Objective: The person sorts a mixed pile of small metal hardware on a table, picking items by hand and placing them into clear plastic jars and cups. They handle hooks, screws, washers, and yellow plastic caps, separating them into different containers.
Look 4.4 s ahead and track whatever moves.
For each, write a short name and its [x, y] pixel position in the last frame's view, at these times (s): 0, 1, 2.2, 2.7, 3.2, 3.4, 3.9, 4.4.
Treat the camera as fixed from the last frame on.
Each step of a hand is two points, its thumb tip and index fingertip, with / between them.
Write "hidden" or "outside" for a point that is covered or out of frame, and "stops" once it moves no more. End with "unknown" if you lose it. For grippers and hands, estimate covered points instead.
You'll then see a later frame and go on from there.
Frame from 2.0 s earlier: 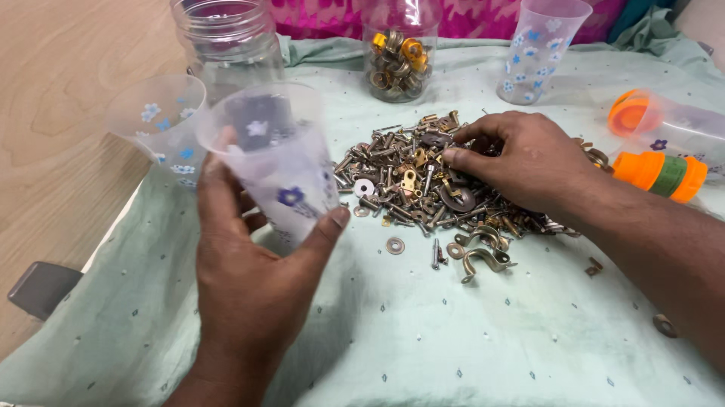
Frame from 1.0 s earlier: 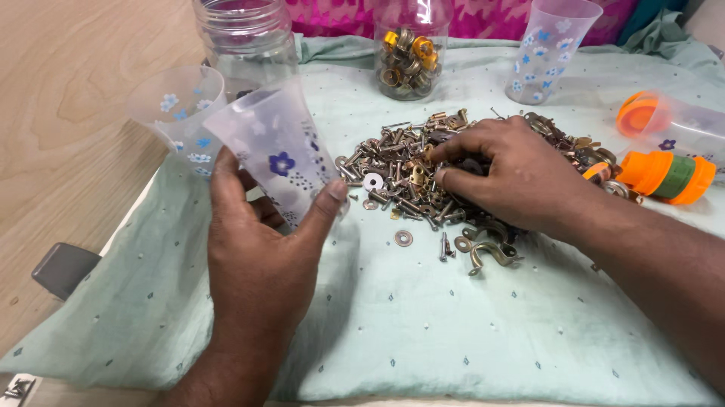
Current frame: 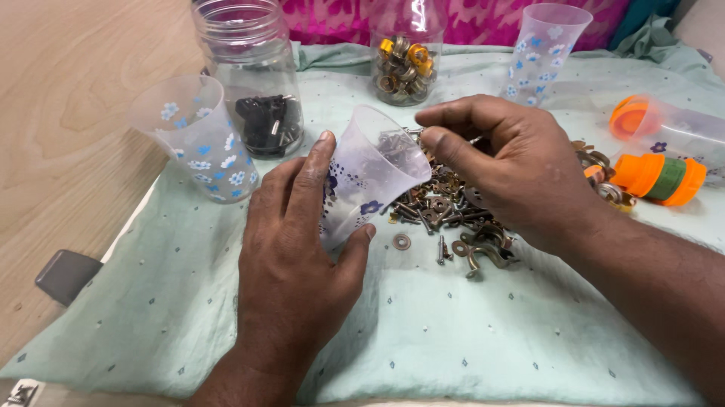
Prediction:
translucent cup with purple flowers: [366, 175] [353, 170] [359, 174] [322, 166] [343, 171] [348, 170] [344, 173] [342, 174]
small metal screw: hidden hidden hidden hidden [439, 105] [394, 129] hidden hidden
left hand: [366, 236]/[323, 139] [359, 230]/[303, 137] [364, 233]/[312, 141] [349, 218]/[272, 138] [352, 229]/[292, 138] stops
right hand: [435, 141]/[421, 126] [436, 152]/[433, 133] [416, 146]/[412, 128] [422, 214]/[424, 183] [452, 105]/[448, 124] [422, 137]/[423, 116] [410, 236]/[407, 223] [421, 230]/[424, 205]

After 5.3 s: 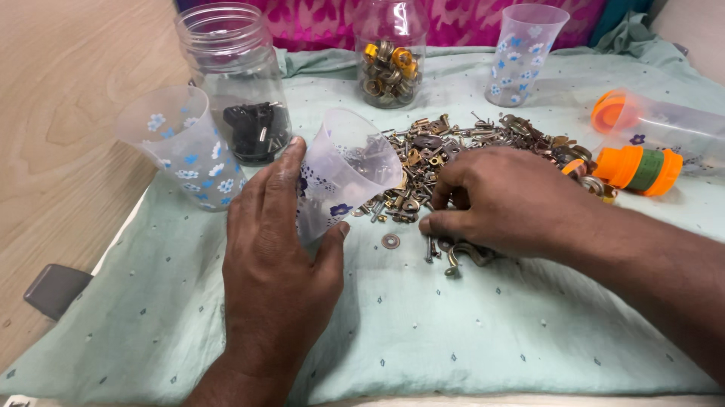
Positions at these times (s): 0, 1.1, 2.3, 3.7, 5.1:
translucent cup with purple flowers: [343, 176] [356, 177] [335, 175] [308, 175] [351, 174]
left hand: [340, 233]/[293, 143] [352, 234]/[311, 144] [343, 230]/[282, 144] [337, 220]/[256, 147] [352, 230]/[305, 149]
right hand: [433, 230]/[447, 209] [474, 108]/[466, 93] [427, 216]/[418, 196] [392, 199]/[390, 181] [413, 161]/[406, 152]

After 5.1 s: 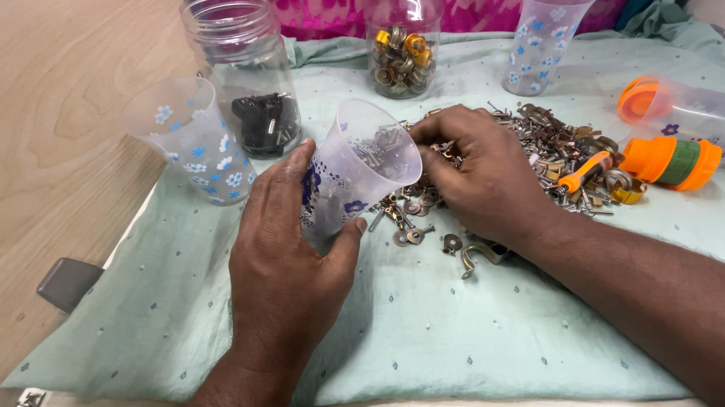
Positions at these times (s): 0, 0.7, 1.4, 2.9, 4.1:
translucent cup with purple flowers: [356, 170] [352, 144] [335, 137] [357, 140] [345, 135]
left hand: [358, 227]/[307, 144] [363, 190]/[305, 121] [358, 186]/[295, 115] [352, 189]/[313, 108] [355, 182]/[298, 106]
right hand: [421, 154]/[414, 145] [416, 170]/[425, 145] [409, 143]/[406, 118] [397, 173]/[383, 150] [395, 195]/[401, 173]

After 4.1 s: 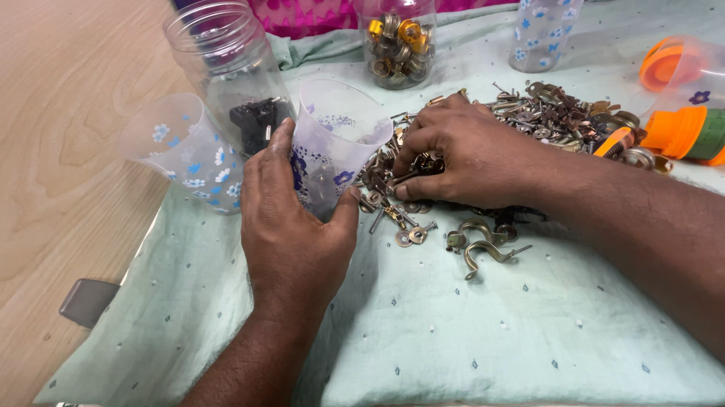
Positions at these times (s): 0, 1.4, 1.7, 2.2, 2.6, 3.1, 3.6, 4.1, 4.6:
translucent cup with purple flowers: [336, 147] [331, 144] [353, 149] [356, 148] [359, 150] [356, 151] [346, 149] [334, 146] [354, 138]
left hand: [352, 194]/[285, 124] [356, 192]/[282, 125] [366, 198]/[302, 125] [367, 200]/[307, 125] [368, 198]/[309, 125] [365, 201]/[302, 125] [370, 189]/[292, 120] [366, 181]/[284, 118] [371, 183]/[304, 109]
right hand: [397, 202]/[404, 177] [405, 165]/[418, 151] [416, 166]/[388, 144] [414, 115]/[414, 99] [410, 113]/[401, 95] [427, 172]/[428, 153] [435, 184]/[426, 173] [458, 162]/[456, 142] [438, 121]/[437, 105]

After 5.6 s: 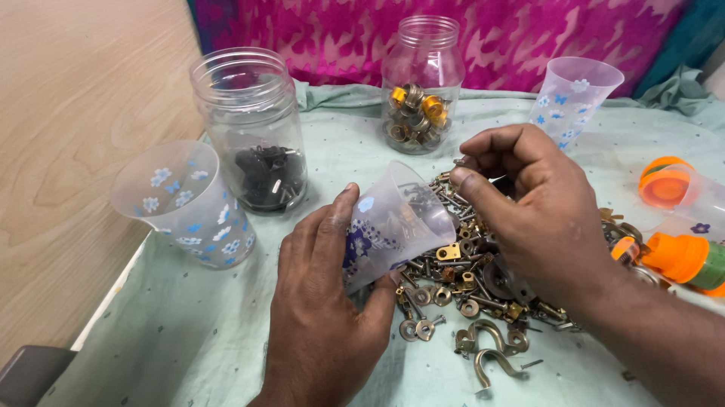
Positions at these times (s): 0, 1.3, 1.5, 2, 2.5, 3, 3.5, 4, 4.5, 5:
translucent cup with purple flowers: [393, 226] [385, 223] [386, 222] [384, 223] [386, 224] [385, 223] [380, 223] stops
small metal screw: hidden [436, 154] [425, 169] hidden hidden hidden hidden hidden hidden hidden
left hand: [388, 281]/[347, 190] [387, 276]/[337, 189] [387, 274]/[337, 189] [388, 276]/[337, 191] [391, 276]/[339, 192] [388, 274]/[339, 192] [391, 271]/[336, 189] [393, 273]/[338, 193] [392, 274]/[337, 195] [392, 269]/[332, 193]
right hand: [460, 175]/[464, 155] [450, 158]/[440, 151] [448, 174]/[432, 166] [431, 218]/[434, 192] [430, 230]/[433, 201] [460, 165]/[456, 169] [434, 233]/[442, 201] [443, 237]/[446, 221] [432, 245]/[438, 217] [464, 197]/[452, 179]

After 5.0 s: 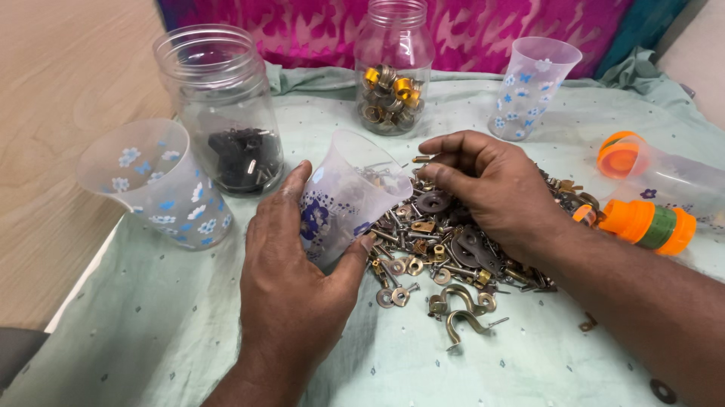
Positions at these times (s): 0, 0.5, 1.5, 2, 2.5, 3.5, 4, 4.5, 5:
right hand: [432, 170]/[421, 154] [422, 148]/[419, 132] [405, 179]/[403, 170] [432, 169]/[427, 161] [463, 175]/[458, 160] [445, 167]/[444, 158] [412, 144]/[409, 146] [437, 187]/[437, 180] [444, 124]/[438, 104]

